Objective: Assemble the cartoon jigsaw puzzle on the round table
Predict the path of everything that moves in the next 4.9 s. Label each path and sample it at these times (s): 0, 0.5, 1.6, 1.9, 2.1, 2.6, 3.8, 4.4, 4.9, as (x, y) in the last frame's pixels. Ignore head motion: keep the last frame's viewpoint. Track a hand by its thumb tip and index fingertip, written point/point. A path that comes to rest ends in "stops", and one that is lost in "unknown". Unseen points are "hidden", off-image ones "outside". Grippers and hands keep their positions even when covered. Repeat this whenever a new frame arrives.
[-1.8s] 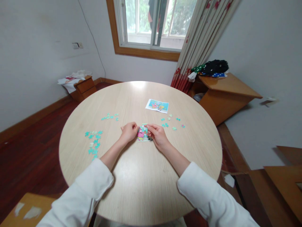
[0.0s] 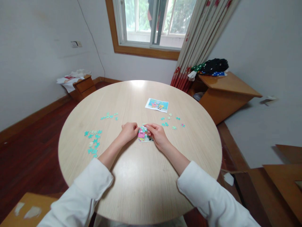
left hand: (138, 128)/(137, 132) (138, 128)/(137, 131) (135, 126)/(134, 131) (140, 132)/(141, 132) (143, 134)/(142, 132) (136, 129)/(139, 128) (135, 130)/(138, 131) stops
right hand: (145, 126)/(144, 126) (145, 127)/(144, 127) (146, 126)/(145, 127) (151, 122)/(150, 123) (155, 119)/(154, 120) (159, 118)/(157, 119) (168, 124)/(165, 122) stops

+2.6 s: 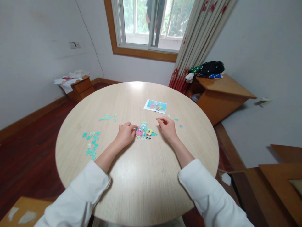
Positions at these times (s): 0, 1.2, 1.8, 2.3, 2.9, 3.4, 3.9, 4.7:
right hand: (158, 119)/(156, 120) (166, 125)/(164, 123) (165, 127)/(162, 123) (165, 127)/(162, 123) (166, 127)/(164, 123) stops

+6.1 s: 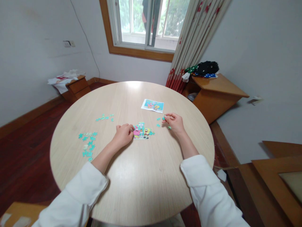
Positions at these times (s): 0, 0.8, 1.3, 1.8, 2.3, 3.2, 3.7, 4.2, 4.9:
teal jigsaw piece: (164, 119) (162, 119) (154, 129) stops
right hand: (163, 116)/(165, 116) (161, 117)/(162, 118) (153, 127)/(153, 128) stops

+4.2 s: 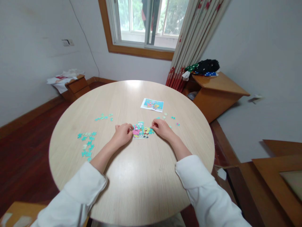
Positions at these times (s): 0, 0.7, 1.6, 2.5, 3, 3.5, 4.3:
left hand: (130, 131)/(133, 131) (130, 132)/(133, 131) (130, 131)/(133, 130) (128, 128)/(132, 129) (125, 127)/(129, 128) (120, 128)/(123, 128) (120, 129)/(124, 130)
right hand: (151, 128)/(153, 128) (152, 128)/(153, 128) (169, 115)/(169, 115) (176, 119)/(174, 119) (178, 117)/(174, 115) (173, 119)/(169, 117) (179, 120)/(174, 117)

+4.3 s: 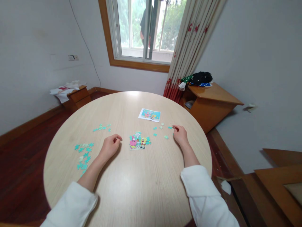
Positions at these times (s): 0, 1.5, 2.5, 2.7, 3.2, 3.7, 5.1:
left hand: (118, 140)/(122, 141) (118, 141)/(122, 142) (119, 152)/(119, 142) (119, 156)/(118, 145) (117, 162)/(116, 150) (116, 163)/(116, 150) (129, 154)/(131, 151)
right hand: (176, 130)/(171, 127) (167, 131)/(164, 127) (157, 148)/(157, 138) (158, 151)/(159, 141) (160, 159)/(160, 147) (161, 152)/(159, 150) (152, 134)/(151, 133)

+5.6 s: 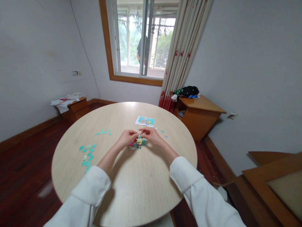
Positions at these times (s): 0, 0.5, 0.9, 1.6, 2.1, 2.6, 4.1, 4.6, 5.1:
left hand: (140, 135)/(139, 137) (142, 136)/(138, 138) (142, 134)/(138, 137) (137, 137)/(135, 142) (139, 149)/(142, 145) stops
right hand: (140, 136)/(138, 131) (139, 137)/(137, 130) (138, 135)/(139, 136) (141, 135)/(141, 134) (143, 136)/(143, 135) (141, 136)/(141, 136) stops

